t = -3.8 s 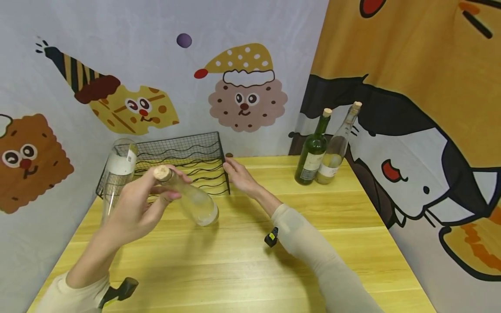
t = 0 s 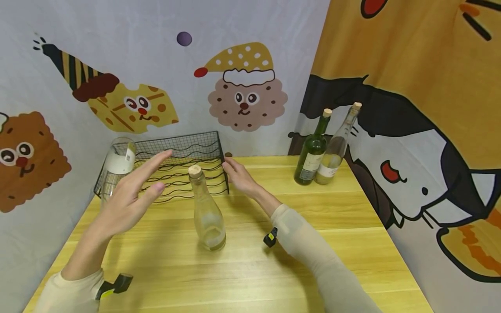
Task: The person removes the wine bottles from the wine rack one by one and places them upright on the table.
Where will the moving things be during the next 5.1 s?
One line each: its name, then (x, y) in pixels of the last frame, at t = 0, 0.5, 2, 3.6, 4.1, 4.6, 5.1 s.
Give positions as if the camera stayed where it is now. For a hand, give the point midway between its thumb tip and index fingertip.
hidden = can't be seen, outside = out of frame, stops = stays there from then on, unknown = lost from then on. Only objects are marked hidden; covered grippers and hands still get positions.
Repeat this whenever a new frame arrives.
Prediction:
left hand: (167, 168) (126, 153) (93, 174) unknown
right hand: (225, 159) (225, 159) (225, 159) (225, 158) (222, 155) (206, 171) (193, 185)

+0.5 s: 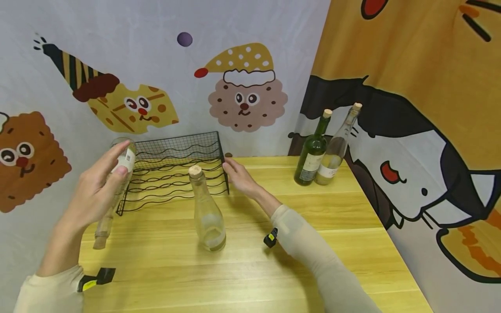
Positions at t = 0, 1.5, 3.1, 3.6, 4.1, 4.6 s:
left hand: (127, 154) (93, 174) unknown
right hand: (225, 160) (225, 160) (225, 158) (223, 155) (207, 171) (194, 185)

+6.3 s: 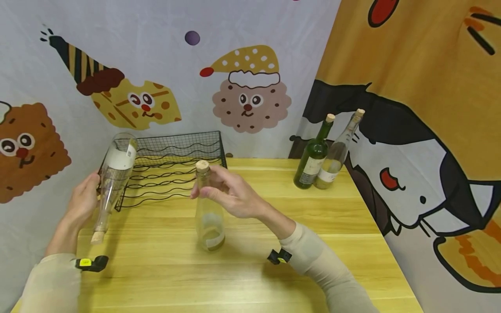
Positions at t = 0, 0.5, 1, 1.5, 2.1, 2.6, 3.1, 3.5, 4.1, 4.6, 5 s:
clear corked wine bottle: (209, 215) (223, 205) (242, 190) (261, 180) (281, 164) (288, 160) (293, 156) stops
right hand: (198, 185) (214, 174) (238, 156) (262, 143) (285, 127) (297, 120) (301, 116) (302, 116) (303, 118) (304, 117) (310, 114)

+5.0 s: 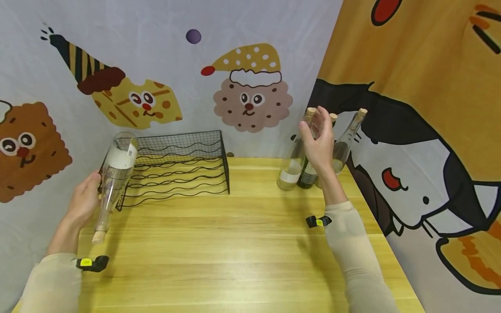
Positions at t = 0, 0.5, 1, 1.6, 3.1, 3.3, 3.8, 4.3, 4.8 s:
right hand: (312, 113) (311, 111) (278, 121) (236, 140) (227, 155) stops

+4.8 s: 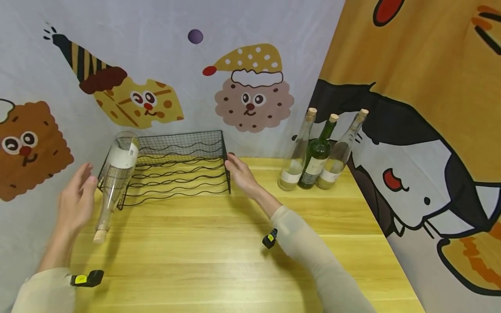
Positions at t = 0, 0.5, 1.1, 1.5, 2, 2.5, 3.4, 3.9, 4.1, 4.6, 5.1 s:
clear corked wine bottle: (117, 177) (117, 177) (117, 177) (119, 176) (120, 177) (120, 177) (123, 167) (122, 160) (123, 158) (122, 156) (127, 159)
left hand: (89, 170) (94, 179) (103, 203) (113, 211) (114, 216) (115, 217) (127, 193) (121, 171) (119, 165) (116, 157) (113, 156)

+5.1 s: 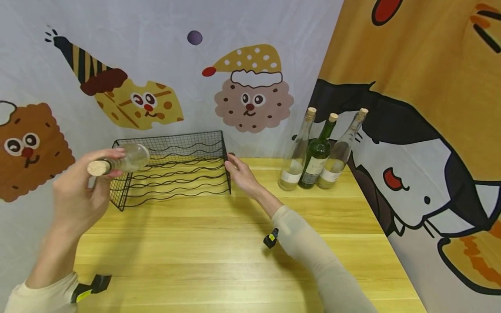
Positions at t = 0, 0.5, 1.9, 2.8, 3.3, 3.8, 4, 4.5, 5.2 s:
clear corked wine bottle: (128, 159) (131, 165) (206, 206) (212, 207) stops
left hand: (113, 157) (114, 160) (203, 187) (213, 181) (216, 177) (215, 175) (214, 173) (209, 169) (160, 152)

